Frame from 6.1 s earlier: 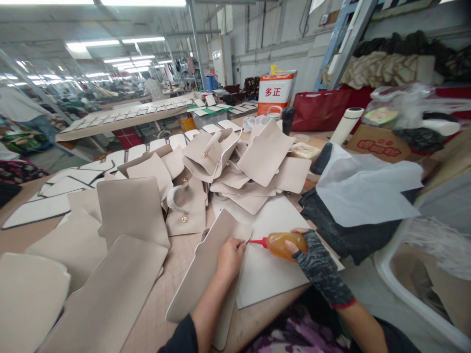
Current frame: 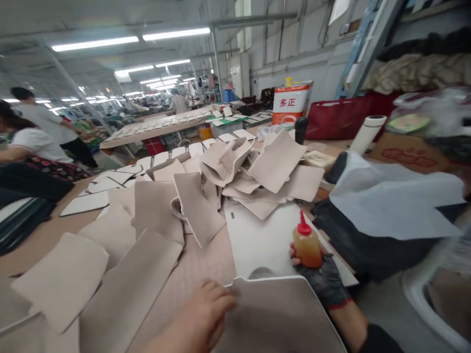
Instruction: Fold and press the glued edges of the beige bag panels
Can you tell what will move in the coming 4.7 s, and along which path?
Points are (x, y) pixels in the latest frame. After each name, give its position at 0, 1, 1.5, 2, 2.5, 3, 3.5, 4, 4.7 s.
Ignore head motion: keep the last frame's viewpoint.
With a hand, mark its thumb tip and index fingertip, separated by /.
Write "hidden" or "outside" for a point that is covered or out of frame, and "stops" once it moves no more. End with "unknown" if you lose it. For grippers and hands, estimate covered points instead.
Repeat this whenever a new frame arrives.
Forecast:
glue bottle with red nozzle: (307, 243) (312, 244) (308, 245) (308, 255) (300, 249) (291, 240) (289, 237) (290, 238) (290, 258)
beige bag panel with handle: (280, 317) (187, 257) (227, 280) (223, 254) (224, 259) (223, 256) stops
left hand: (230, 321)/(237, 317) (136, 276)/(143, 255) (250, 296)/(256, 295) (251, 257)/(251, 256) (245, 248)/(251, 252) stops
right hand: (316, 244)/(299, 241) (319, 247)/(303, 238) (317, 245)/(303, 240) (319, 252)/(319, 243) (310, 244)/(313, 239) (297, 237)/(301, 230) (297, 235)/(301, 228) (298, 235)/(301, 228) (298, 251)/(300, 244)

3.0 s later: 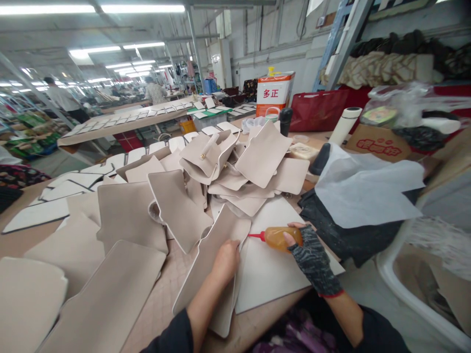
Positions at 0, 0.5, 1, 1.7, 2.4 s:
glue bottle with red nozzle: (281, 237) (279, 235) (280, 236) (281, 256) (280, 287)
right hand: (287, 234)/(291, 226) (288, 232)/(290, 224) (289, 232)/(290, 224) (289, 249)/(290, 240) (287, 278)/(288, 266)

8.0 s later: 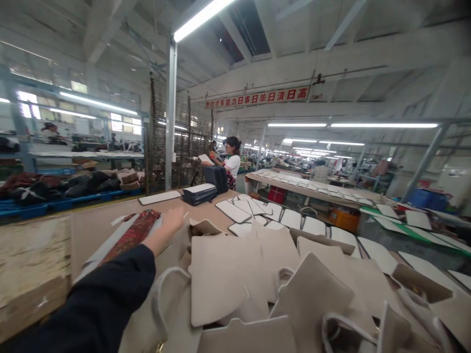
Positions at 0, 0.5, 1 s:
beige bag panel with handle: hidden (183, 199) (232, 318)
left hand: (195, 211)/(193, 213) (178, 200)/(177, 200) (217, 306)/(217, 284)

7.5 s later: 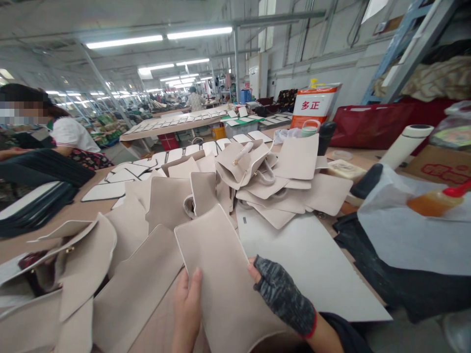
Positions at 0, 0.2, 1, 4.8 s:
beige bag panel with handle: (224, 279) (219, 280) (221, 275) (274, 177)
left hand: (200, 270)/(200, 267) (195, 266)/(195, 261) (199, 267)/(195, 259) (222, 281)/(219, 266)
right hand: (254, 267)/(247, 266) (260, 278)/(251, 269) (261, 272)/(262, 280) unknown

